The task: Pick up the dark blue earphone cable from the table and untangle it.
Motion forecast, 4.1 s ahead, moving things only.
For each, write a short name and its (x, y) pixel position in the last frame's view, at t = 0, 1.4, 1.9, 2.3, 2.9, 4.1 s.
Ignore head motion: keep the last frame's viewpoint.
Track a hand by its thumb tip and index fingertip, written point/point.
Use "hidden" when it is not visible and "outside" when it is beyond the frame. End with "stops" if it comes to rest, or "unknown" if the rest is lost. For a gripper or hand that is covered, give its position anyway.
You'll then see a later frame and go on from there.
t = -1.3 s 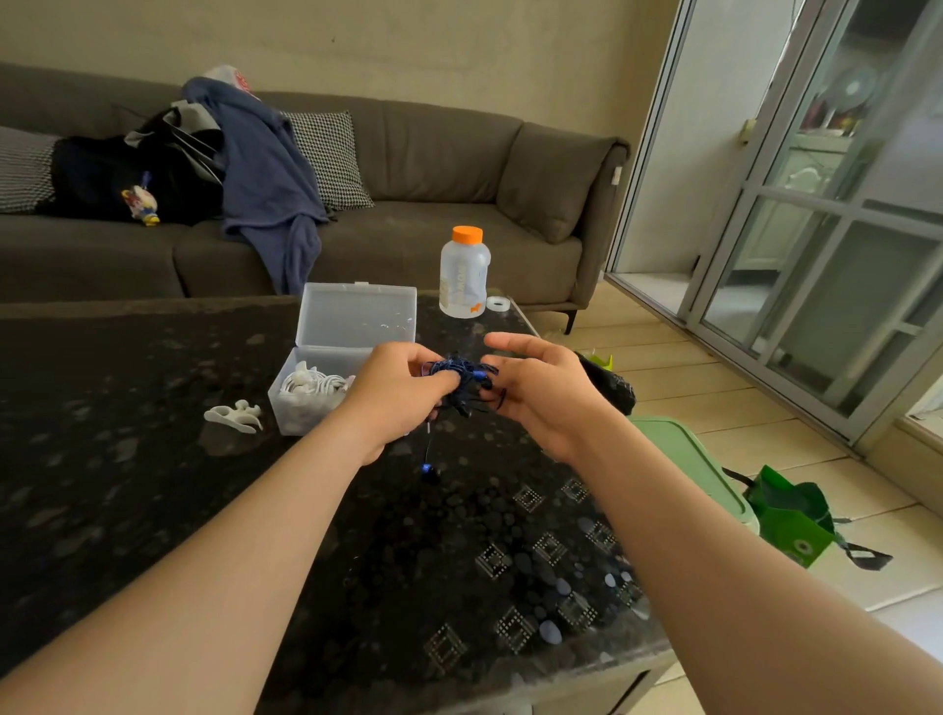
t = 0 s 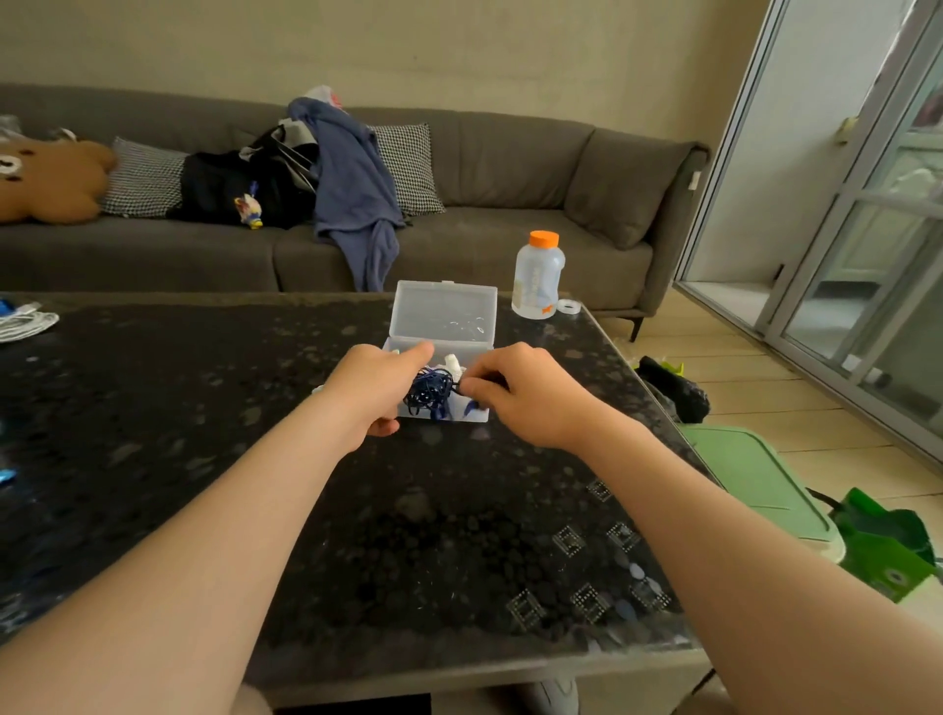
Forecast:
dark blue earphone cable: (430, 391) (447, 384) (446, 385) (438, 372) (430, 382) (445, 375)
left hand: (427, 340)/(413, 366) (455, 365)/(449, 364) (425, 366)/(445, 362) (429, 329)/(438, 337) (432, 341)/(448, 337) (440, 350)/(446, 333)
right hand: (467, 379)/(471, 400) (477, 358)/(454, 370) (470, 353)/(465, 362) (481, 364)/(462, 342) (451, 375)/(443, 370) (474, 357)/(468, 364)

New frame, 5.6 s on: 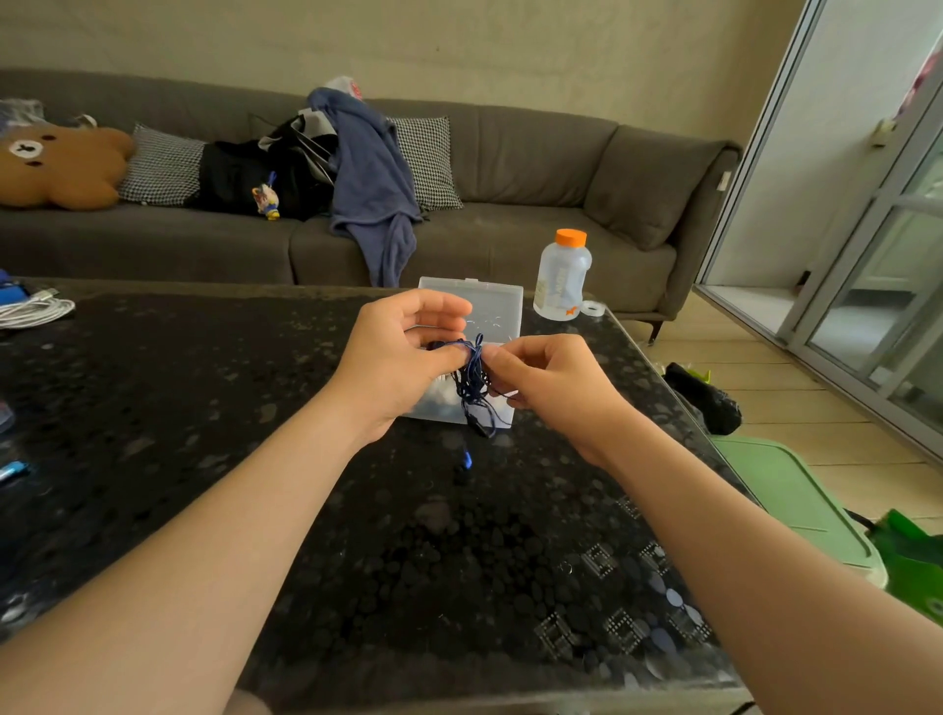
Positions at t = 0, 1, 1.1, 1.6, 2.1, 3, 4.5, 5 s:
dark blue earphone cable: (471, 377) (481, 377) (478, 380) (471, 387) (480, 376) (480, 378) (467, 375) (478, 357)
left hand: (462, 359)/(466, 312) (478, 353)/(483, 352) (478, 353)/(483, 356) (468, 369)/(482, 375) (458, 359)/(467, 368) (458, 380)/(476, 357) (466, 363)/(444, 337) (471, 376)/(471, 317)
right hand: (488, 347)/(484, 370) (499, 355)/(484, 357) (499, 362)/(484, 352) (495, 368)/(494, 371) (517, 371)/(506, 370) (504, 362)/(519, 335) (476, 385)/(498, 349) (494, 364)/(487, 358)

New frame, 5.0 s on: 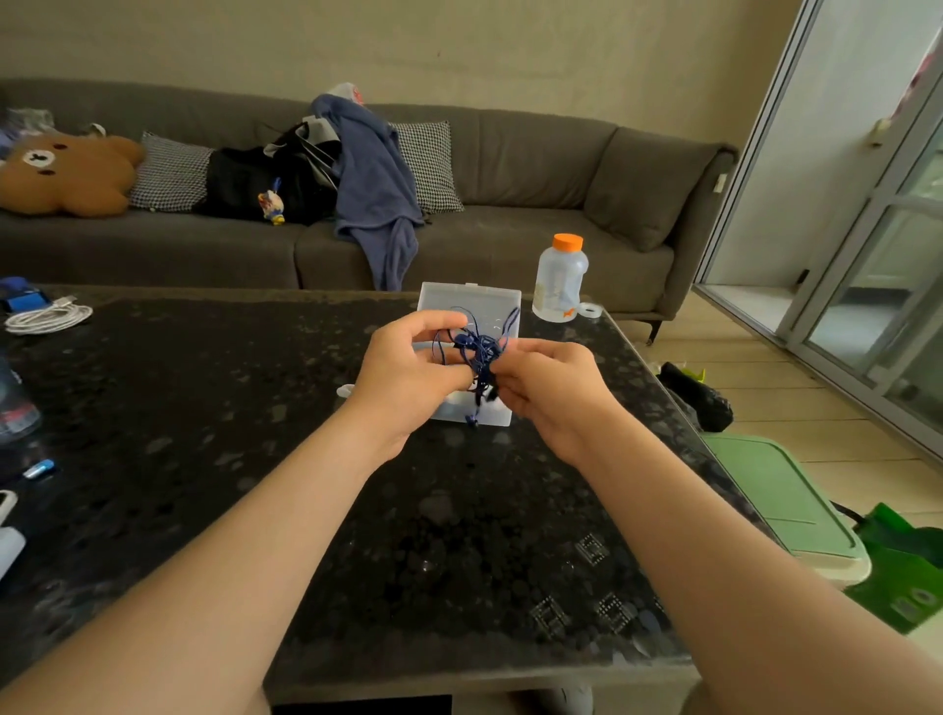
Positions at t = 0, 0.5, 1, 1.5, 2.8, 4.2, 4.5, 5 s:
dark blue earphone cable: (477, 358) (481, 364) (470, 360) (480, 357) (454, 370) (466, 381) (478, 402) (476, 412)
left hand: (471, 376)/(470, 321) (478, 354)/(466, 344) (455, 350)/(476, 351) (470, 359)/(478, 341) (425, 366)/(444, 354) (450, 401)/(458, 360) (462, 378)/(468, 381) (476, 375)/(481, 385)
right hand: (493, 365)/(486, 359) (501, 352)/(499, 337) (497, 366)/(486, 351) (519, 356)/(502, 349) (524, 359)/(513, 365) (493, 383)/(483, 380) (494, 383)/(487, 388) (489, 389)/(482, 388)

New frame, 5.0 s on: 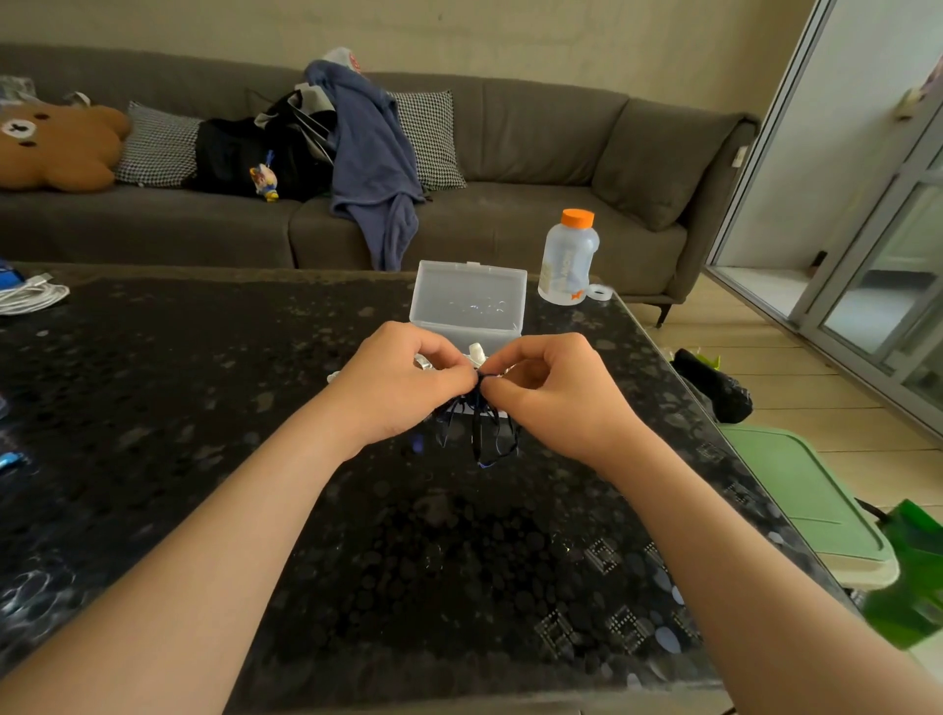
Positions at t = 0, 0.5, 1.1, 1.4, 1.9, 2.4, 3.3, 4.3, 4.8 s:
dark blue earphone cable: (476, 405) (470, 422) (488, 374) (475, 394) (469, 378) (464, 388) (477, 405) (454, 409) (454, 411)
left hand: (477, 365)/(482, 376) (469, 371)/(457, 412) (454, 376)/(456, 407) (442, 358)/(455, 382) (426, 336)/(448, 353) (450, 352)/(465, 348) (471, 376)/(489, 357) (438, 354)/(455, 359) (458, 355)/(465, 367)
right hand: (491, 380)/(483, 379) (480, 383)/(474, 385) (525, 331)/(516, 332) (489, 336)/(480, 347) (498, 346)/(499, 357) (511, 332)/(507, 346) (475, 380)/(494, 419) (531, 378)/(520, 342) (503, 407)/(489, 437)

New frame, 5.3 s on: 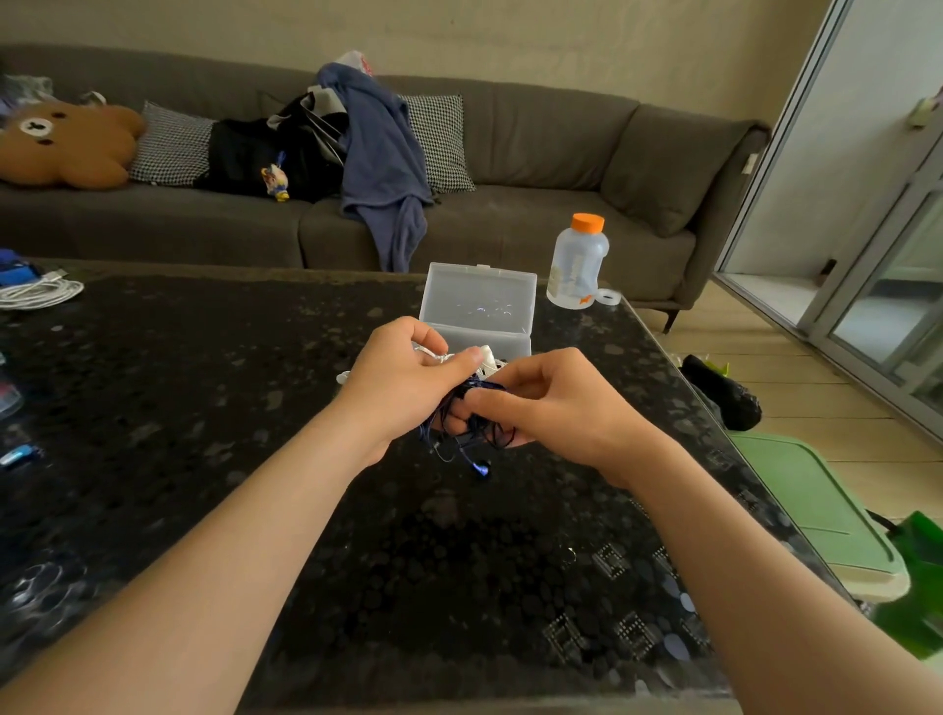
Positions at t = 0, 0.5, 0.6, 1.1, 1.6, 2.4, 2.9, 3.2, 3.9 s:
dark blue earphone cable: (469, 413) (479, 387) (477, 378) (483, 353) (466, 354) (461, 346) (475, 354) (486, 351) (490, 370)
left hand: (485, 344)/(451, 346) (474, 378)/(487, 373) (472, 366)/(483, 353) (467, 350)/(470, 327) (444, 350)/(463, 331) (442, 359)/(471, 351) (464, 343)/(447, 337) (472, 333)/(474, 345) (478, 356)/(476, 352)
right hand: (470, 395)/(474, 403) (502, 376)/(495, 384) (503, 371)/(499, 378) (515, 347)/(511, 346) (538, 369)/(505, 350) (491, 367)/(472, 365) (498, 353)/(480, 364) (505, 353)/(487, 365) (507, 341)/(492, 378)

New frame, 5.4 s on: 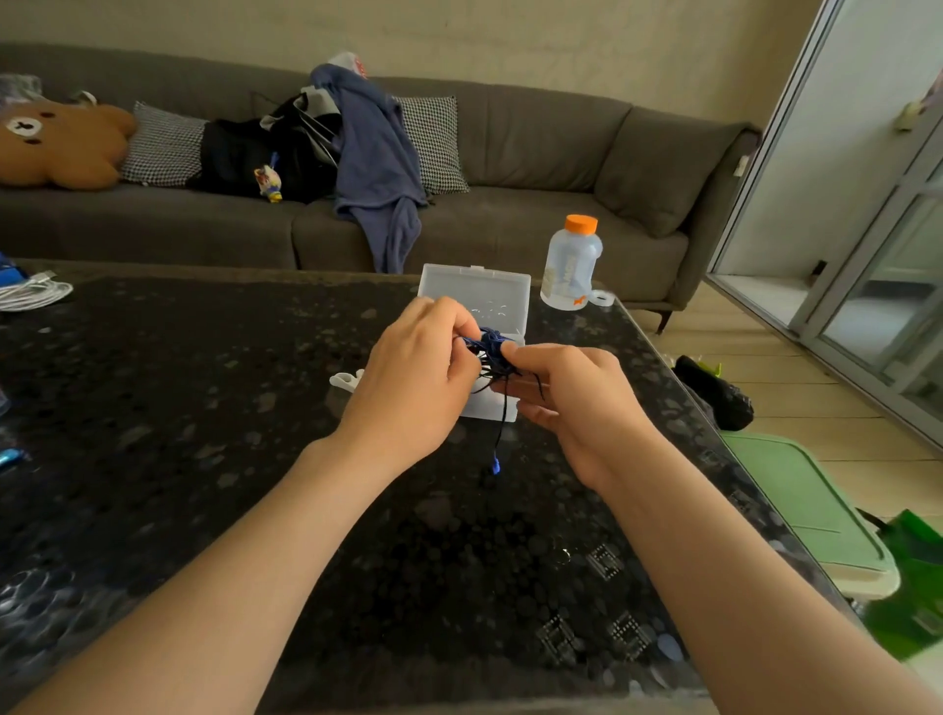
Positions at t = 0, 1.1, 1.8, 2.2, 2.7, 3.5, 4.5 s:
dark blue earphone cable: (491, 355) (471, 378) (469, 371) (475, 369) (456, 364) (492, 366) (478, 351)
left hand: (457, 342)/(471, 330) (469, 355)/(489, 364) (477, 362)/(477, 341) (474, 337)/(495, 340) (444, 328)/(465, 314) (460, 363)/(490, 343) (461, 338)/(456, 292)
right hand: (508, 350)/(501, 350) (498, 370)/(483, 377) (499, 359)/(494, 369) (497, 342)/(467, 349) (479, 363)/(477, 375) (517, 349)/(505, 351) (494, 362)/(516, 347)

